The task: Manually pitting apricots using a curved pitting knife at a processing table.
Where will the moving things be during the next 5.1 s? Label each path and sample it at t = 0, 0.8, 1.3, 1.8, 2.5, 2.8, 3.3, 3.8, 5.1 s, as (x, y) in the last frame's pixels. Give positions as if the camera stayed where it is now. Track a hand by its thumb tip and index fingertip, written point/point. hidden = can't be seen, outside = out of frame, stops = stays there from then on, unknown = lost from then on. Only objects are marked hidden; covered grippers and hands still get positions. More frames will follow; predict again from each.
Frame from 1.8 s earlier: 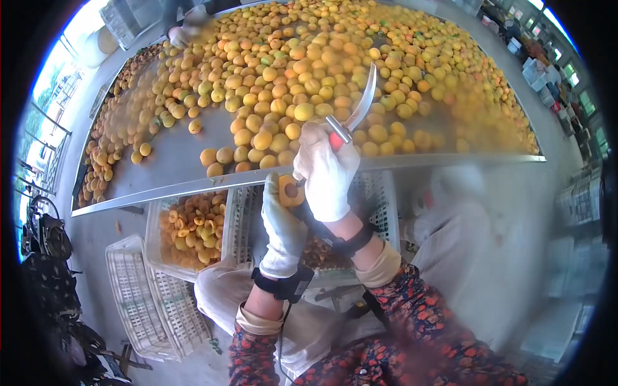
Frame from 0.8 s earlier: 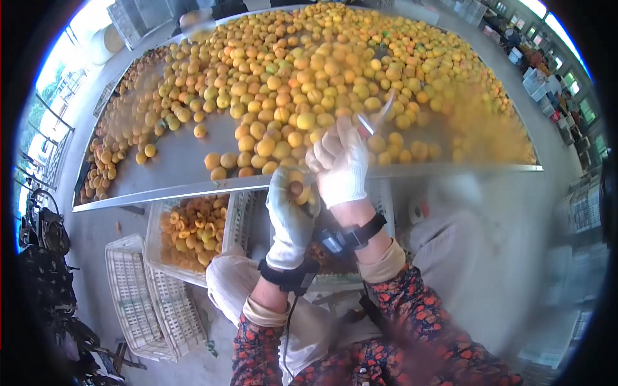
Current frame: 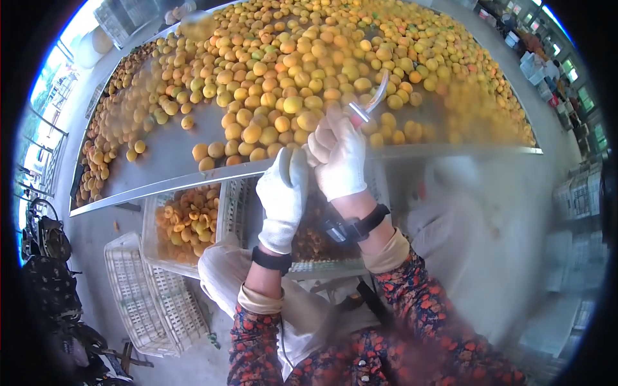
curved pitting knife with red handle: (360, 112) (323, 148) (276, 169) (271, 177) (266, 160) (271, 160) (270, 159) (278, 160) (255, 151)
orange apricot: (200, 152) (214, 141) (224, 133) (243, 154) (252, 146) (258, 145) (261, 145) (264, 146) hidden
left hand: (297, 156)/(294, 151) (187, 158)/(182, 147) (208, 143)/(212, 116) (233, 162)/(243, 138) (237, 144)/(247, 126) (240, 144)/(252, 134) (247, 144)/(263, 137) (245, 143)/(263, 137) (246, 164)/(264, 155)
right hand: (334, 107)/(337, 130) (325, 156)/(320, 165) (299, 184)/(287, 171) (284, 190)/(277, 180) (272, 167)/(270, 173) (276, 168)/(273, 173) (277, 165)/(273, 176) (281, 168)/(279, 172) (255, 156)/(271, 156)

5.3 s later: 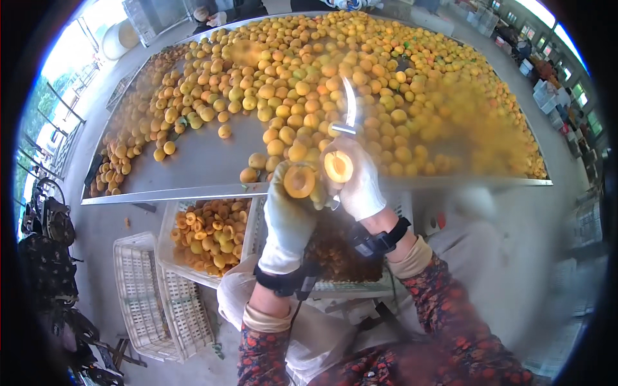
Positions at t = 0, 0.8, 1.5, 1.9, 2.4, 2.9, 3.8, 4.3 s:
curved pitting knife with red handle: (344, 129) (313, 160) (332, 121) (361, 136) (364, 133) (376, 139) (331, 203) (384, 199)
orange apricot: (299, 181) (312, 204) (297, 210) (312, 201) (314, 196) (321, 189) (308, 207) hidden
left hand: (282, 169)/(303, 171) (303, 204)/(303, 197) (281, 191)/(301, 191) (294, 183)/(310, 177) (296, 180)/(312, 182) (302, 172)/(322, 181) (295, 191)/(301, 194) (289, 158)/(278, 150)
right hand: (328, 164)/(326, 156) (309, 177)/(300, 172) (320, 126)/(318, 142) (349, 137)/(341, 154) (360, 131)/(350, 155) (369, 130)/(358, 155) (333, 215)/(335, 207) (384, 211)/(378, 214)

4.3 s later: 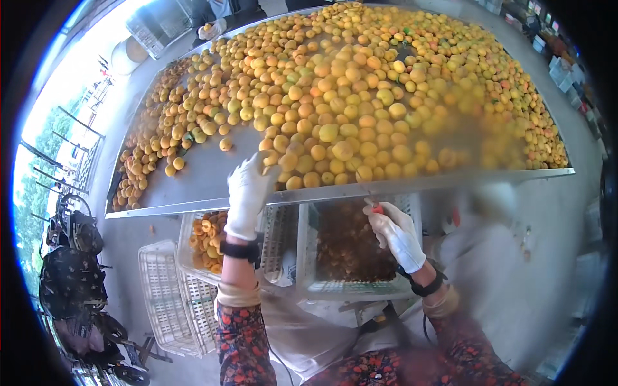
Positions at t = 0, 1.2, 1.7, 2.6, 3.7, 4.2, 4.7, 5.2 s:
curved pitting knife with red handle: (373, 203) (291, 215) (291, 223) (293, 203) (299, 198) (299, 195) (329, 175) (308, 186)
yellow-orange apricot: hidden (256, 191) (265, 196) (271, 185) (282, 182) (282, 178) hidden hidden
left hand: (275, 168)/(266, 160) (232, 185)/(255, 172) (230, 188)/(264, 184) (261, 180)/(274, 165) (270, 182)/(281, 169) (263, 178)/(283, 168) (314, 196)/(316, 189) (301, 203)/(311, 193)
right hand: (372, 216)/(369, 218) (302, 231)/(297, 223) (297, 235)/(294, 232) (298, 211)/(297, 221) (299, 205)/(300, 206) (300, 203)/(306, 200) (327, 186)/(327, 193) (305, 194)/(321, 197)

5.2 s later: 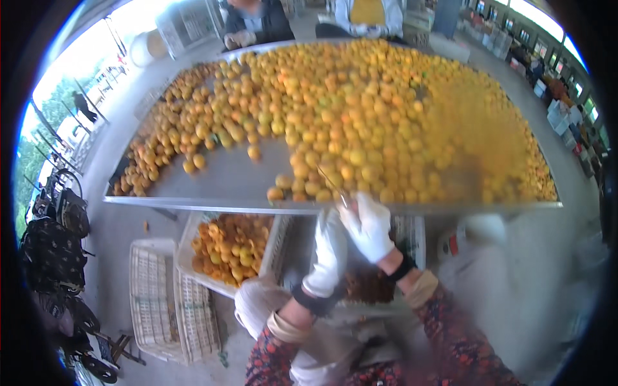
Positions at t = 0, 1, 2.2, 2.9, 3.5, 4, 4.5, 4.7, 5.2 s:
curved pitting knife with red handle: (344, 200) (353, 171) (369, 171) (399, 159) (396, 164) (402, 163) (339, 223) (347, 232) (408, 222)
yellow-orange apricot: hidden (300, 222) (331, 221) (337, 217) (338, 221) (338, 223) (324, 215) hidden hidden
left hand: (331, 216)/(339, 209) (287, 208)/(307, 211) (316, 210)/(330, 205) (333, 206)/(337, 210) (344, 204)/(347, 207) (322, 202)/(349, 212) (330, 219)/(334, 210) (337, 224)/(340, 217) (272, 174)/(265, 157)
right hand: (340, 207)/(354, 211) (339, 187)/(326, 182) (357, 178)/(351, 176) (385, 163)/(371, 179) (395, 159)/(383, 180) (395, 172)/(389, 180) (344, 228)/(348, 217) (343, 239)/(350, 228) (404, 234)/(401, 229)

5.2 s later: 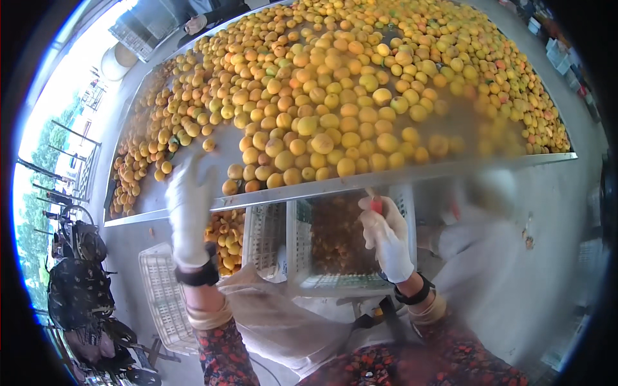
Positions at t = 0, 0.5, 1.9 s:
curved pitting knife with red handle: (374, 199) (419, 189) (368, 224)
left hand: (213, 171)/(203, 155) (292, 150)/(285, 140) (181, 299)/(184, 290)
right hand: (368, 215)/(366, 208) (423, 197)/(412, 187) (376, 228)/(368, 222)

